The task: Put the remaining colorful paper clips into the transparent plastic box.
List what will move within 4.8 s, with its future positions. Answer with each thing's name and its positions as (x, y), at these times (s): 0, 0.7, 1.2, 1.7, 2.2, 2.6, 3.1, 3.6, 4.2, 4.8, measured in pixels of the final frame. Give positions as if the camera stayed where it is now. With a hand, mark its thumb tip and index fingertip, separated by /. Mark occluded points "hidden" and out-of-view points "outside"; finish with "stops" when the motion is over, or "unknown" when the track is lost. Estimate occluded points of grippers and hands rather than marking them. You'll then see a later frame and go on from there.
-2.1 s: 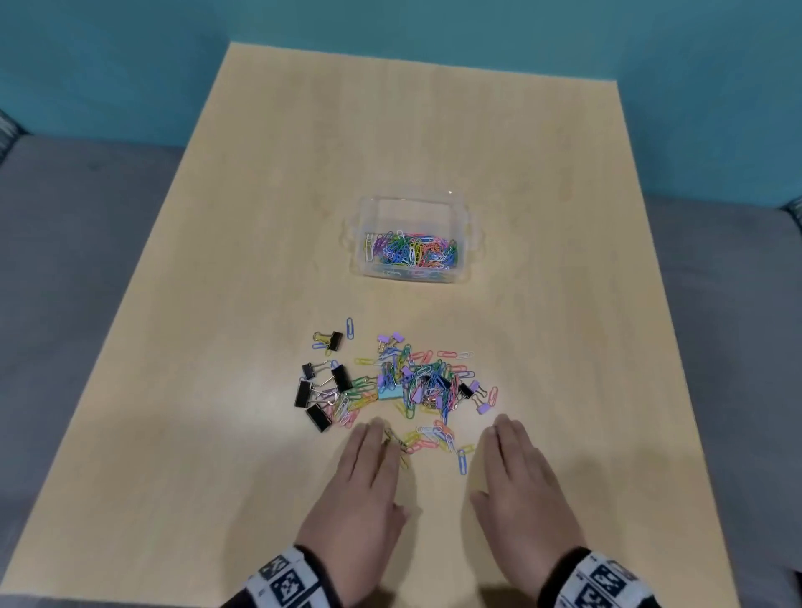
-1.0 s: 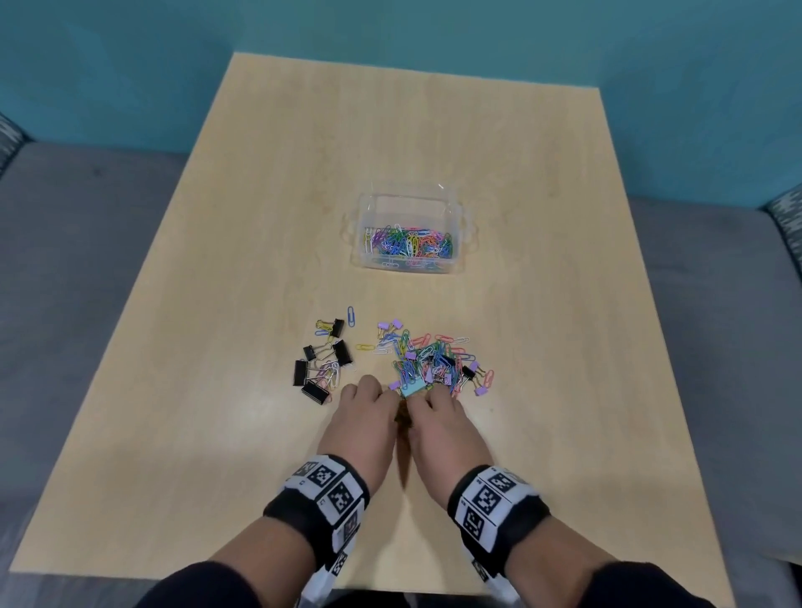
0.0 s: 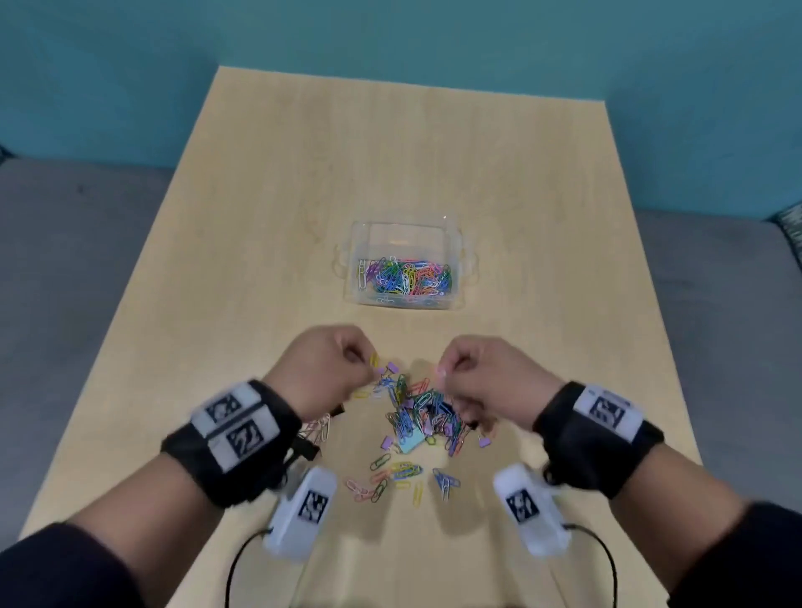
red paper clips: hidden (421, 385) (427, 384) (434, 384) (441, 383) (459, 344) (430, 262) hidden hidden hidden
left hand: (374, 375)/(368, 371) (303, 332)/(302, 340) (343, 378)/(334, 363) (315, 371)/(328, 365) (372, 402)/(394, 376) (369, 407)/(393, 384) (372, 414)/(397, 384) (372, 423)/(399, 397) (392, 261)/(396, 258) (352, 482)/(372, 448)
right hand: (444, 388)/(446, 380) (472, 357)/(486, 358) (386, 396)/(403, 362) (415, 383)/(408, 374) (442, 367)/(440, 361) (453, 333)/(461, 324) (430, 243)/(431, 239) (460, 340)/(466, 349) (501, 380)/(507, 391) (520, 503)/(501, 442)

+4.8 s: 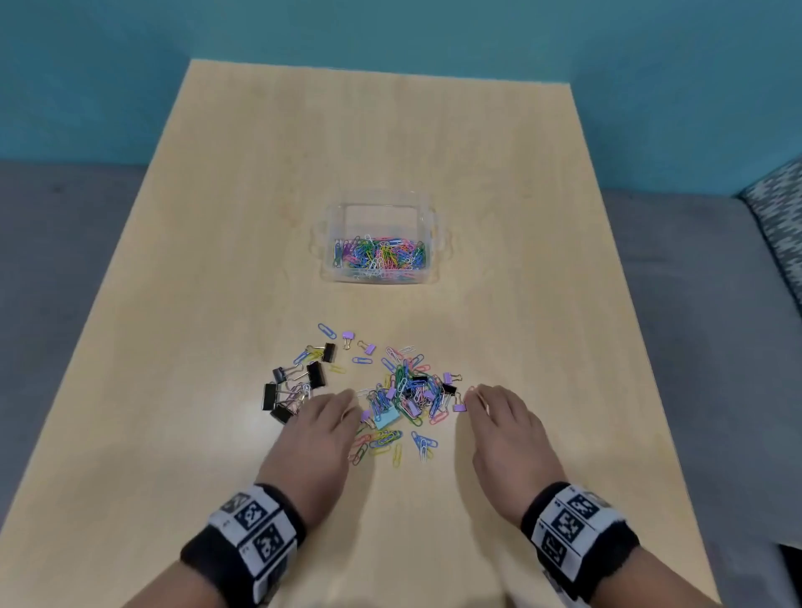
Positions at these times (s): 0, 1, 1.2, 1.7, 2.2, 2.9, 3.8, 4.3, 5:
left hand: (332, 447)/(352, 416) (368, 497)/(376, 446) (364, 472)/(385, 446) (339, 476)/(364, 458) (338, 390)/(344, 386) (338, 292)/(350, 289) (385, 380)/(390, 373) (363, 359)/(384, 350) (402, 375)/(409, 354)
right hand: (494, 459)/(476, 405) (405, 485)/(407, 444) (402, 461)/(392, 443) (435, 489)/(414, 455) (426, 384)/(425, 389) (435, 307)/(432, 312) (426, 381)/(412, 371) (444, 358)/(437, 363) (442, 357)/(438, 363)

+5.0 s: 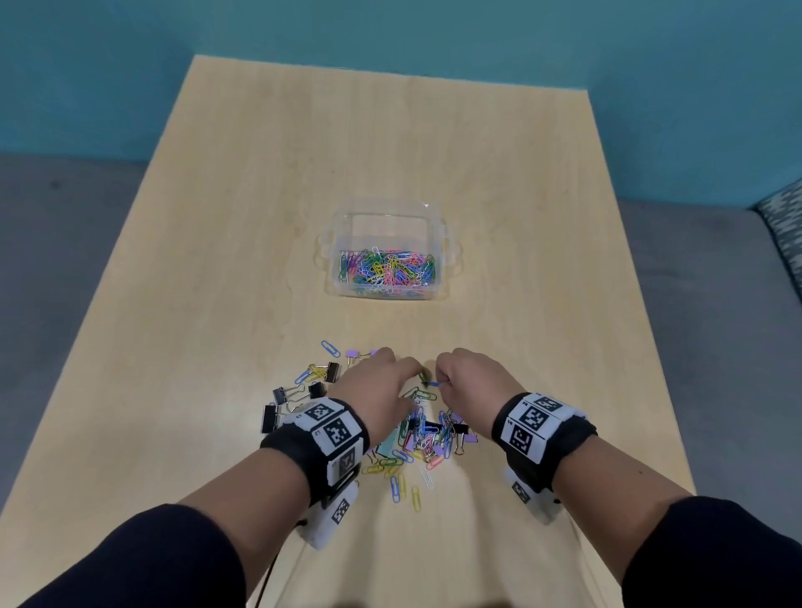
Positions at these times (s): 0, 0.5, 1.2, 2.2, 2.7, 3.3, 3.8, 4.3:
green paper clip: hidden hidden hidden hidden (433, 397) (431, 384) (446, 322) hidden
left hand: (409, 399)/(417, 376) (388, 389)/(404, 384) (364, 251)/(361, 243) (395, 401)/(405, 378) (387, 393)/(395, 389) (392, 394)/(406, 387) (371, 330)/(373, 322) (354, 261)/(351, 253)
right hand: (451, 380)/(447, 387) (458, 387)/(453, 392) (434, 256)/(425, 260) (436, 407)/(436, 390) (455, 395)/(449, 397) (451, 384)/(448, 381) (458, 335)/(456, 333) (449, 267)/(446, 266)

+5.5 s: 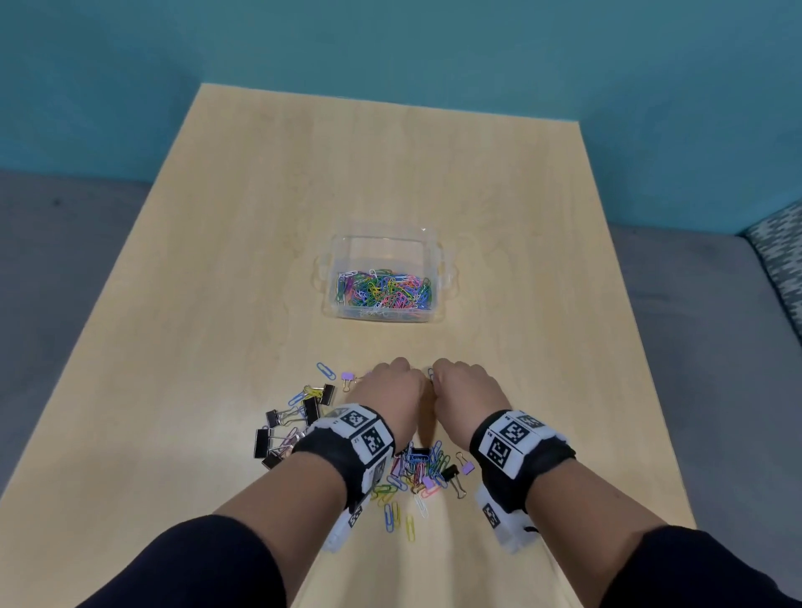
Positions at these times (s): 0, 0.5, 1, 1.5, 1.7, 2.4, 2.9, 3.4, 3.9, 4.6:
left hand: (399, 401)/(413, 398) (393, 401)/(406, 399) (377, 389)/(395, 383) (379, 407)/(396, 401) (384, 411)/(401, 402) (383, 413)/(403, 407) (373, 388)/(387, 380) (339, 314)/(338, 308) (335, 513)/(333, 488) (360, 479)/(346, 452)
right hand: (449, 392)/(442, 390) (448, 395)/(435, 387) (450, 380)/(438, 363) (472, 365)/(456, 356) (480, 369)/(464, 361) (477, 359)/(464, 350) (457, 358)/(457, 359) (440, 322)/(426, 315) (446, 484)/(431, 445) (432, 473)/(436, 466)

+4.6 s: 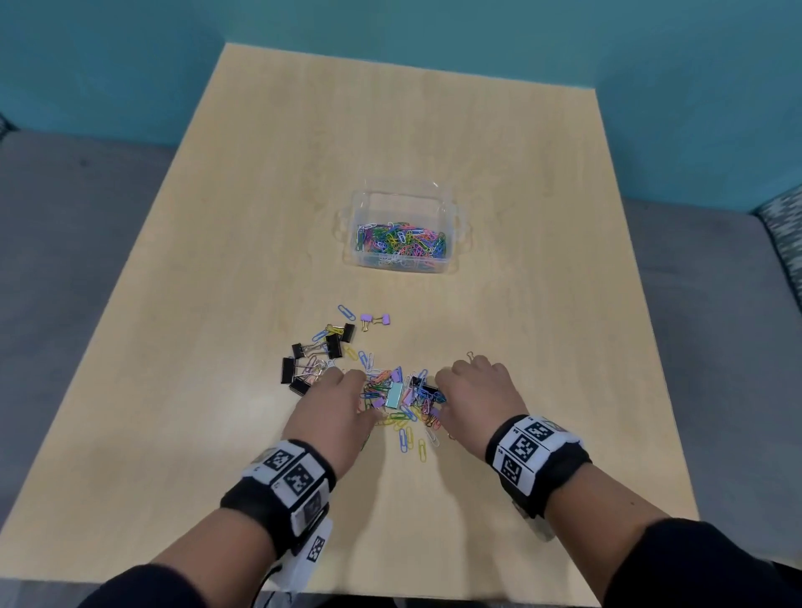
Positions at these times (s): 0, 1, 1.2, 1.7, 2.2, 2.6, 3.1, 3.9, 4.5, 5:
bunch of blue paper clips: hidden (451, 386) (453, 382) (452, 381) (453, 384) (454, 392) (450, 403) (450, 372) (448, 271) hidden
light blue binder clip: (393, 395) (397, 369) (394, 368) (401, 369) stops
left hand: (379, 404)/(365, 382) (378, 370)/(384, 357) (363, 372)/(374, 365) (357, 373)/(376, 348) (362, 372)/(387, 354) (368, 375)/(365, 375) (366, 383)/(380, 377) (378, 389)/(389, 385) (366, 279)/(369, 277) (347, 275)/(352, 270)
right hand: (444, 403)/(447, 398) (464, 398)/(472, 398) (464, 395)/(473, 395) (463, 391)/(471, 392) (463, 395)/(472, 395) (466, 403)/(474, 404) (464, 414)/(471, 417) (459, 383)/(468, 383) (457, 284)/(461, 282) (480, 286)/(467, 284)

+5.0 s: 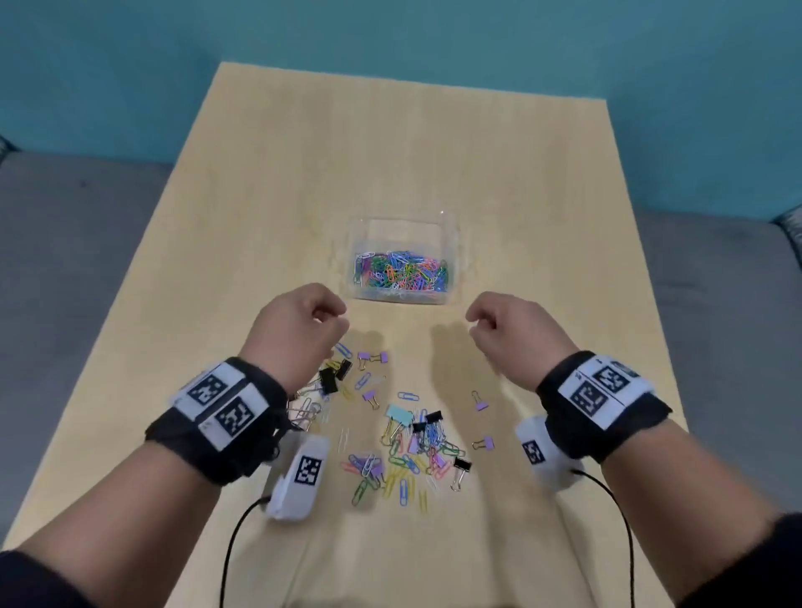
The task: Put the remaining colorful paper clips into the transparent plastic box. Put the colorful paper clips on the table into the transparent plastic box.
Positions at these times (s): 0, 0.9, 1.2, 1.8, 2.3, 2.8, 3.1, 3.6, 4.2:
left hand: (340, 321)/(346, 317) (351, 515)/(352, 516) (352, 524)/(356, 521) (400, 501)/(396, 476) (404, 478)/(396, 459) (390, 475)/(398, 460) (377, 486)/(400, 460) (378, 491)/(396, 466) (366, 491)/(396, 475)
right hand: (484, 329)/(470, 324) (455, 461)/(456, 462) (485, 488)/(462, 477) (460, 458)/(456, 458) (451, 455)/(452, 453) (462, 469)/(450, 465) (470, 478)/(450, 460) (473, 486)/(443, 458) (484, 475)/(459, 456)

